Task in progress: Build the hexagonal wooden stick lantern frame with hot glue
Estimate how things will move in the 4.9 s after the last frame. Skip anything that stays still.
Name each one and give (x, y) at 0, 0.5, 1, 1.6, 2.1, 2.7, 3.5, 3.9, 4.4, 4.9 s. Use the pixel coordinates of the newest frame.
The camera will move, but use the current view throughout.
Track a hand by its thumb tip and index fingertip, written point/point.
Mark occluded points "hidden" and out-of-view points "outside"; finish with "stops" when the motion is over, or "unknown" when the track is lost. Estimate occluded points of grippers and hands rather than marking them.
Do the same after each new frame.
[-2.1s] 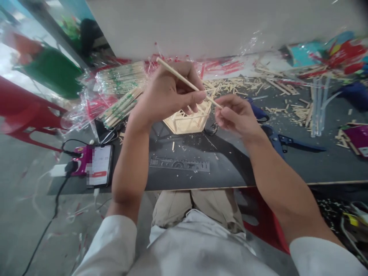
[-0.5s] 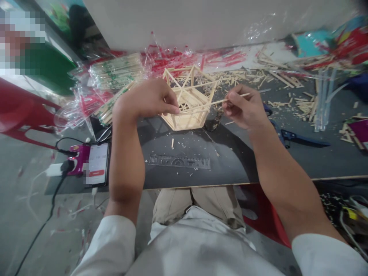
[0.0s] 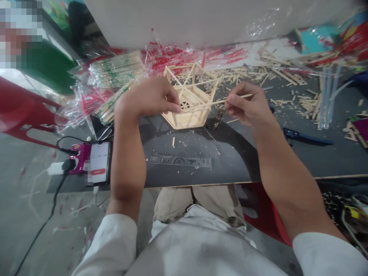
long wooden stick: (215, 103) (215, 103) (215, 103) (217, 104) (215, 103) (210, 106) (208, 108) (200, 131) (188, 143) (185, 141)
left hand: (181, 112)/(175, 114) (183, 112)/(176, 114) (182, 113)/(174, 114) (182, 110)/(175, 113) (180, 110)/(174, 113) (180, 111)/(175, 113) (178, 105)/(176, 109) (172, 98)/(169, 105) (162, 107)/(159, 110) (151, 161)/(150, 154)
right hand: (226, 98)/(232, 100) (226, 97)/(231, 101) (227, 98)/(232, 101) (229, 98)/(234, 100) (224, 101)/(224, 105) (213, 107)/(207, 108) (215, 109)/(208, 110) (206, 131)/(205, 133) (191, 142)/(192, 144) (189, 140)/(188, 141)

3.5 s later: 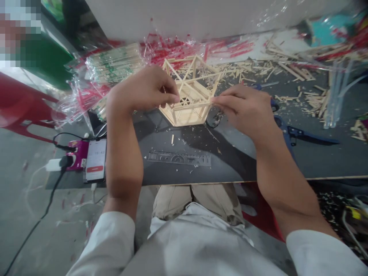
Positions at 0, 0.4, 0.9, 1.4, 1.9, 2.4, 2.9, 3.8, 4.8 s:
long wooden stick: (208, 104) (199, 128) (187, 140) (184, 138) (188, 136) stops
clear plastic ruler: (179, 158) (179, 158) (179, 158) (180, 158) (190, 148) (220, 114) (219, 109) (215, 106) (214, 105)
left hand: (177, 101)/(175, 106) (170, 93)/(167, 100) (159, 103)/(156, 106) (150, 159)/(148, 152) (162, 146)/(155, 145) (188, 119)/(176, 122) (178, 112)/(168, 117) (174, 113)/(165, 110) (173, 113)/(166, 113)
right hand: (216, 105)/(209, 106) (206, 128)/(205, 131) (191, 140)/(191, 142) (188, 138)/(188, 139) (194, 129)/(195, 130) (199, 132)/(206, 124) (206, 107)/(209, 124) (201, 110)/(215, 107) (202, 109)/(214, 107)

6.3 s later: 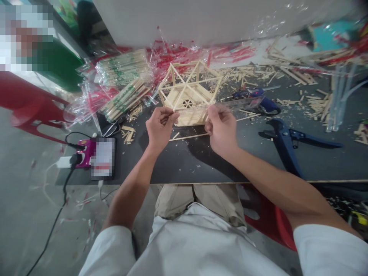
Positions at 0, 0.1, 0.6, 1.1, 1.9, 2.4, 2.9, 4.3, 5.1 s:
left hand: (177, 114)/(170, 114) (176, 112)/(170, 114) (178, 113)/(178, 122) stops

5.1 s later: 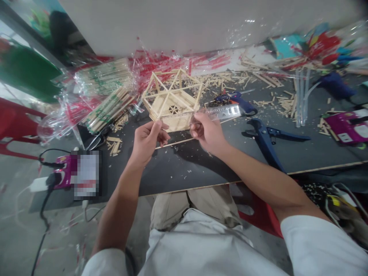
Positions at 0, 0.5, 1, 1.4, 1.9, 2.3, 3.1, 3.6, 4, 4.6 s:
clear plastic ruler: (201, 117) (201, 117) (206, 117) (190, 147) (190, 165) (192, 162) (182, 168) (184, 175) (185, 172) (183, 171)
thin wooden stick: (227, 120) (227, 120) hidden hidden hidden (194, 137) (175, 153) (178, 157) stops
left hand: (165, 119)/(167, 130) (165, 119)/(167, 130) (167, 124)/(168, 130) (155, 137)/(158, 140) (163, 162)/(163, 156) (170, 158)/(169, 151) (166, 150)/(169, 146) (171, 151)/(171, 152) stops
right hand: (190, 113)/(198, 121) (190, 113)/(198, 122) (193, 112)/(199, 121) (199, 130)/(199, 129) (220, 118)/(216, 116) (203, 136)/(208, 135) (183, 159)/(181, 158) (183, 165)/(183, 162) stops

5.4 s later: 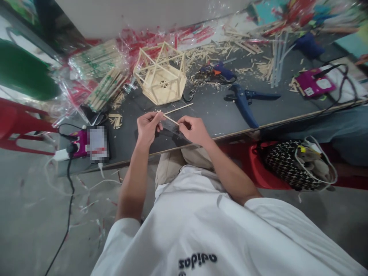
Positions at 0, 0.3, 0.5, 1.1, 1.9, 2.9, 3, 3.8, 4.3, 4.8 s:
clear plastic ruler: (174, 130) (171, 128) (167, 121) stops
thin wooden stick: (171, 120) (168, 117) (162, 111) (163, 113) stops
left hand: (163, 112)/(163, 118) (157, 108)/(159, 116) (150, 106)/(153, 112) stops
right hand: (180, 125)/(177, 128) (176, 121)/(175, 124) (173, 113)/(170, 116) (174, 118)/(171, 119) (174, 118)/(171, 119) (173, 119)/(169, 119) stops

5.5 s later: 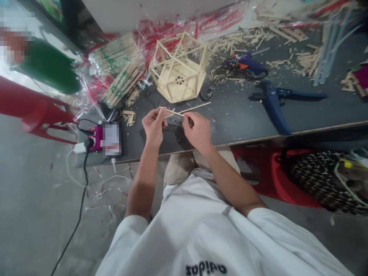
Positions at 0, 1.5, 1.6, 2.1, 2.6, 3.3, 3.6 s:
clear plastic ruler: (182, 123) (180, 122) (180, 122) (188, 123) (199, 131) stops
thin wooden stick: (176, 113) (176, 113) (176, 113) (195, 104) (200, 110) (197, 105) (196, 105)
left hand: (167, 106)/(166, 112) (166, 106)/(165, 112) (165, 106)/(165, 113) (171, 114)/(169, 112) (193, 116)/(197, 113) (191, 107)/(191, 111) (191, 107)/(190, 111)
right hand: (185, 118)/(182, 118) (185, 117)/(180, 118) (184, 118)/(180, 119) (207, 110)/(201, 111) (202, 114)/(196, 115) (199, 107)/(196, 113) (198, 106)/(196, 113)

